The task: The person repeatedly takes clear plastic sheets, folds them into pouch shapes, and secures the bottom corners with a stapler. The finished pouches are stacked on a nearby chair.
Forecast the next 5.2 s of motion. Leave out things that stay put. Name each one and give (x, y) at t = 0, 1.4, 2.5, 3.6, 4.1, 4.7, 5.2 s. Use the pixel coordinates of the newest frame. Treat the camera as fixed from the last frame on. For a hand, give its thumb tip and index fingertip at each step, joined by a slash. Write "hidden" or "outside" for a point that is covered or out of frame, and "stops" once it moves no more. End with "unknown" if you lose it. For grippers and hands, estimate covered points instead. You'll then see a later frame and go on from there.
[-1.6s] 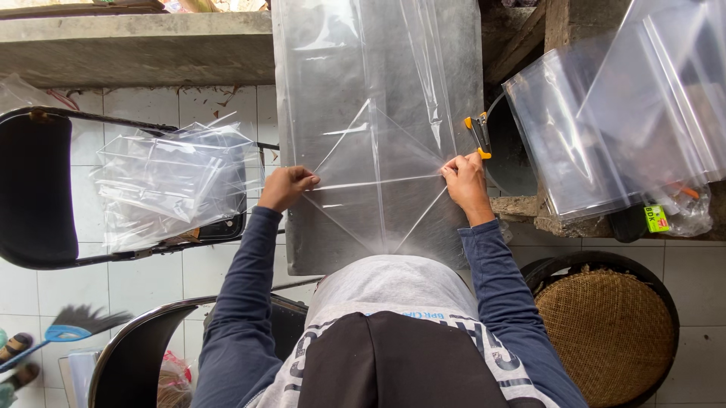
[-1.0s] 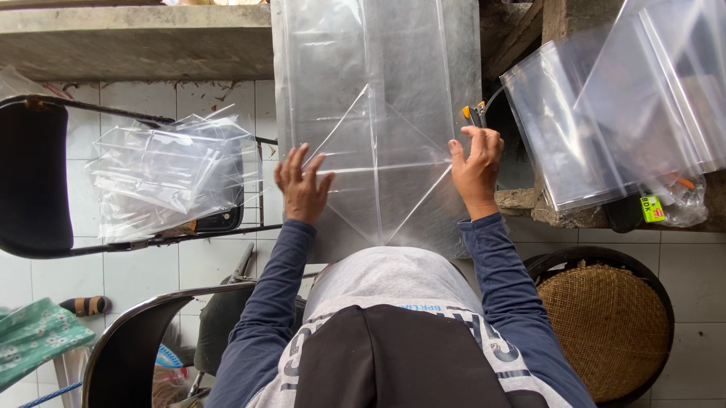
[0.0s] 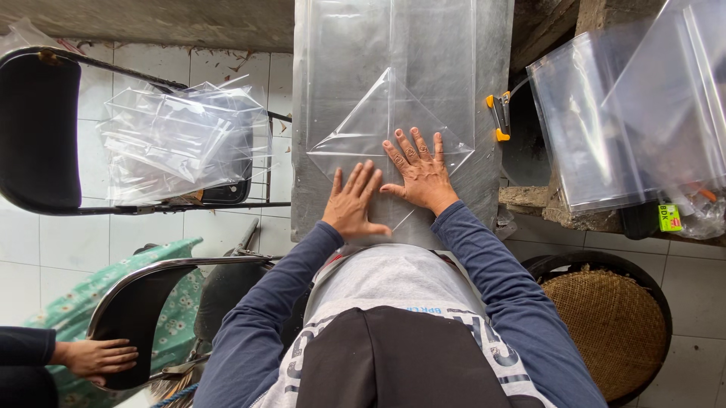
left hand: (390, 229)/(374, 168) (387, 203)/(394, 191) (362, 199)/(351, 195) (372, 195)/(378, 184) (382, 191)/(373, 163) (395, 212)/(386, 175) (397, 214)/(387, 176)
right hand: (382, 191)/(386, 144) (403, 206)/(395, 167) (399, 190)/(415, 194) (400, 199)/(394, 189) (386, 190)/(390, 159) (388, 195)/(386, 164) (388, 197)/(388, 163)

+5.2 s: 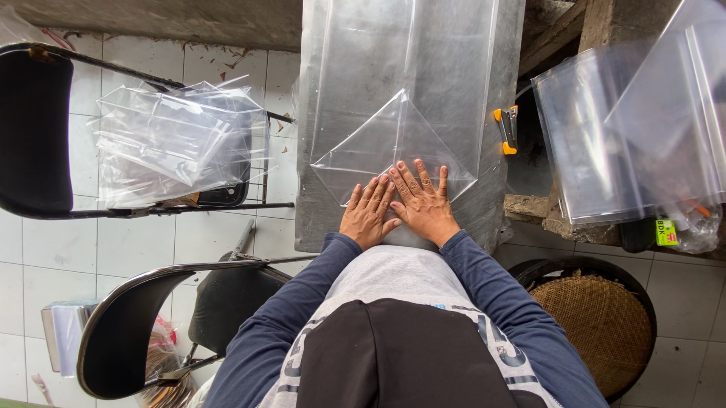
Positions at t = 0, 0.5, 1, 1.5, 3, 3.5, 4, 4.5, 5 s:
clear plastic sheet folded into a pouch: (403, 111) (405, 108) (404, 105) (392, 104) (385, 106) (385, 108) (392, 114) (390, 118) (389, 120)
left hand: (401, 221)/(391, 184) (405, 186)/(395, 181) (361, 133)/(400, 140) (393, 165)/(391, 144) (349, 134)/(357, 139) (387, 172)/(388, 167) (379, 186)/(379, 173) (379, 185)/(381, 170) (382, 191)/(382, 173)
right hand: (392, 204)/(393, 170) (416, 127)/(418, 113) (399, 113)/(398, 110) (414, 180)/(422, 167) (395, 160)/(403, 140) (394, 163)/(413, 130) (391, 177)/(406, 151) (394, 177)/(411, 154) (392, 176)/(413, 148)

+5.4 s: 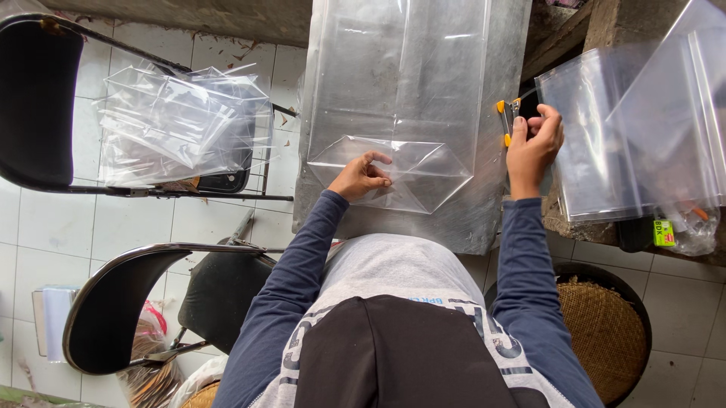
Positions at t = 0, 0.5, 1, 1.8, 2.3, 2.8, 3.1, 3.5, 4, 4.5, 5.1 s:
orange and black stapler: (508, 121) (512, 119) (449, 181) (413, 176) (407, 178) (404, 181) (406, 179) (404, 179) (400, 179) (401, 180) (415, 184)
left hand: (387, 181)/(388, 163) (388, 182)/(388, 165) (387, 184)/(388, 166) (387, 185)/(388, 165) (387, 183)/(386, 163) (387, 184)/(386, 163) (387, 187)/(387, 178) (386, 176)/(389, 177) (372, 154)/(390, 171) (383, 172)/(388, 174) (388, 181)/(392, 176)
right hand: (514, 120)/(534, 110) (499, 124)/(518, 121) (455, 184)/(446, 178) (414, 184)/(410, 176) (407, 185)/(404, 177) (402, 188)/(404, 182) (402, 184)/(404, 182) (403, 183)/(402, 183) (399, 183)/(398, 180) (396, 181)/(397, 183) (413, 188)/(412, 183)

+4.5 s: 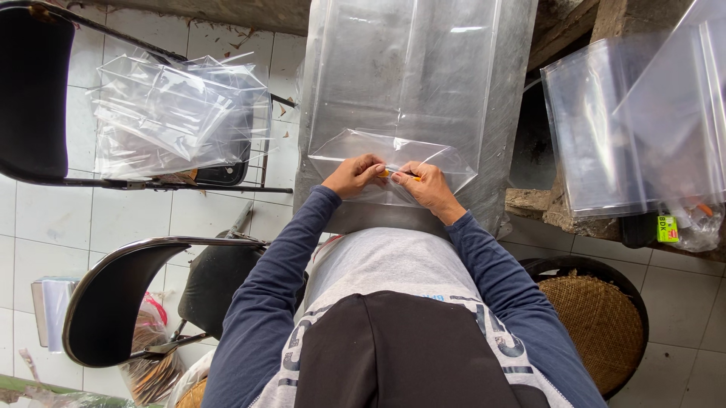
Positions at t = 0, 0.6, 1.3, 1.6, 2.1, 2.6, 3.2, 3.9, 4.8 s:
orange and black stapler: (400, 175) (413, 179) (410, 181) (408, 176) (410, 168) (408, 169) (410, 187) (415, 189) (491, 132)
left hand: (382, 167)/(387, 169) (387, 175)/(391, 171) (392, 183)/(394, 176) (390, 187)/(393, 163) (393, 187)/(393, 167) (390, 166)/(392, 168) (386, 185)/(393, 171) (385, 184)/(387, 167) (385, 168)/(381, 148)
right hand: (395, 176)/(396, 177) (413, 183)/(411, 177) (406, 183)/(407, 182) (409, 177)/(405, 177) (413, 167)/(409, 171) (404, 168)/(403, 174) (408, 188)/(408, 187) (416, 190)/(416, 186) (406, 166)/(410, 147)

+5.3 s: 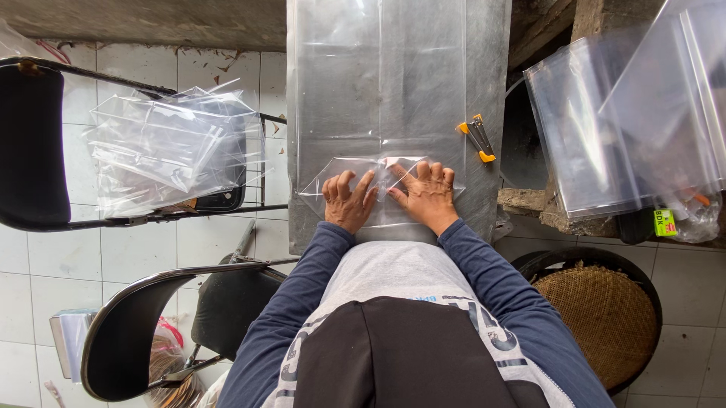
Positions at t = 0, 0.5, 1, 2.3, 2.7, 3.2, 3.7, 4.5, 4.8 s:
clear plastic sheet folded into a pouch: (381, 117) (380, 116) (374, 115) (346, 153) (376, 177) (373, 158) (369, 161) (271, 156) (143, 141)
left hand: (375, 191)/(369, 174) (379, 192)/(375, 164) (345, 193)/(327, 163) (275, 215)/(263, 193) (291, 216)/(288, 208) (285, 173)/(269, 163) (258, 182)/(251, 178) (252, 186)/(239, 178) (161, 180)/(138, 173)
right hand: (391, 194)/(390, 167) (381, 194)/(383, 165) (388, 202)/(401, 158) (422, 203)/(421, 194) (447, 208)/(451, 197) (458, 177)/(459, 186) (437, 182)/(454, 177) (348, 210)/(349, 206) (391, 197)/(390, 198)

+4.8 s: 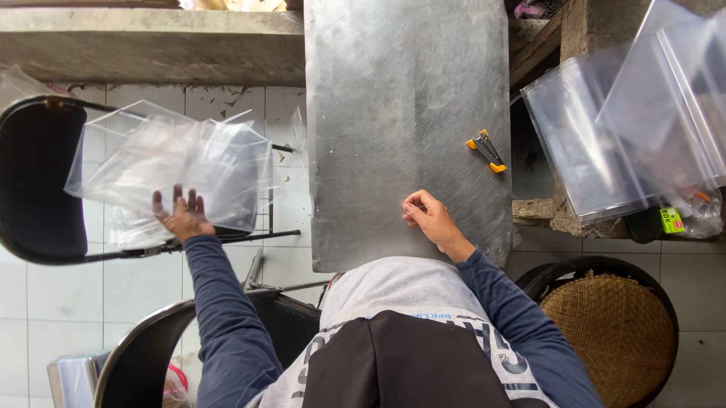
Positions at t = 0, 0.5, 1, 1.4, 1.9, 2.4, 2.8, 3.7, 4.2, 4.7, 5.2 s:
clear plastic sheet folded into a pouch: (165, 164) (175, 177) (181, 172) stops
flat clear plastic sheet: hidden hidden hidden (596, 133) (604, 129) (601, 125) (600, 131) (595, 133) (684, 122) (530, 134) (343, 150)
left hand: (181, 200)/(158, 195) (159, 199)/(150, 208) (162, 221)/(151, 245) (240, 240)/(212, 247) (269, 240)/(243, 244) (274, 231)/(254, 230) (283, 223)/(266, 221) (290, 224)/(280, 220) (270, 226)/(265, 223) (239, 225)/(236, 222) (247, 185)/(283, 168)
right hand: (407, 207)/(405, 208) (414, 202)/(413, 204) (420, 203)/(419, 203) (562, 164)/(572, 158) (544, 189)/(566, 160) (576, 173)/(590, 182) (586, 170)/(608, 178) (590, 171)/(607, 188) outside unknown

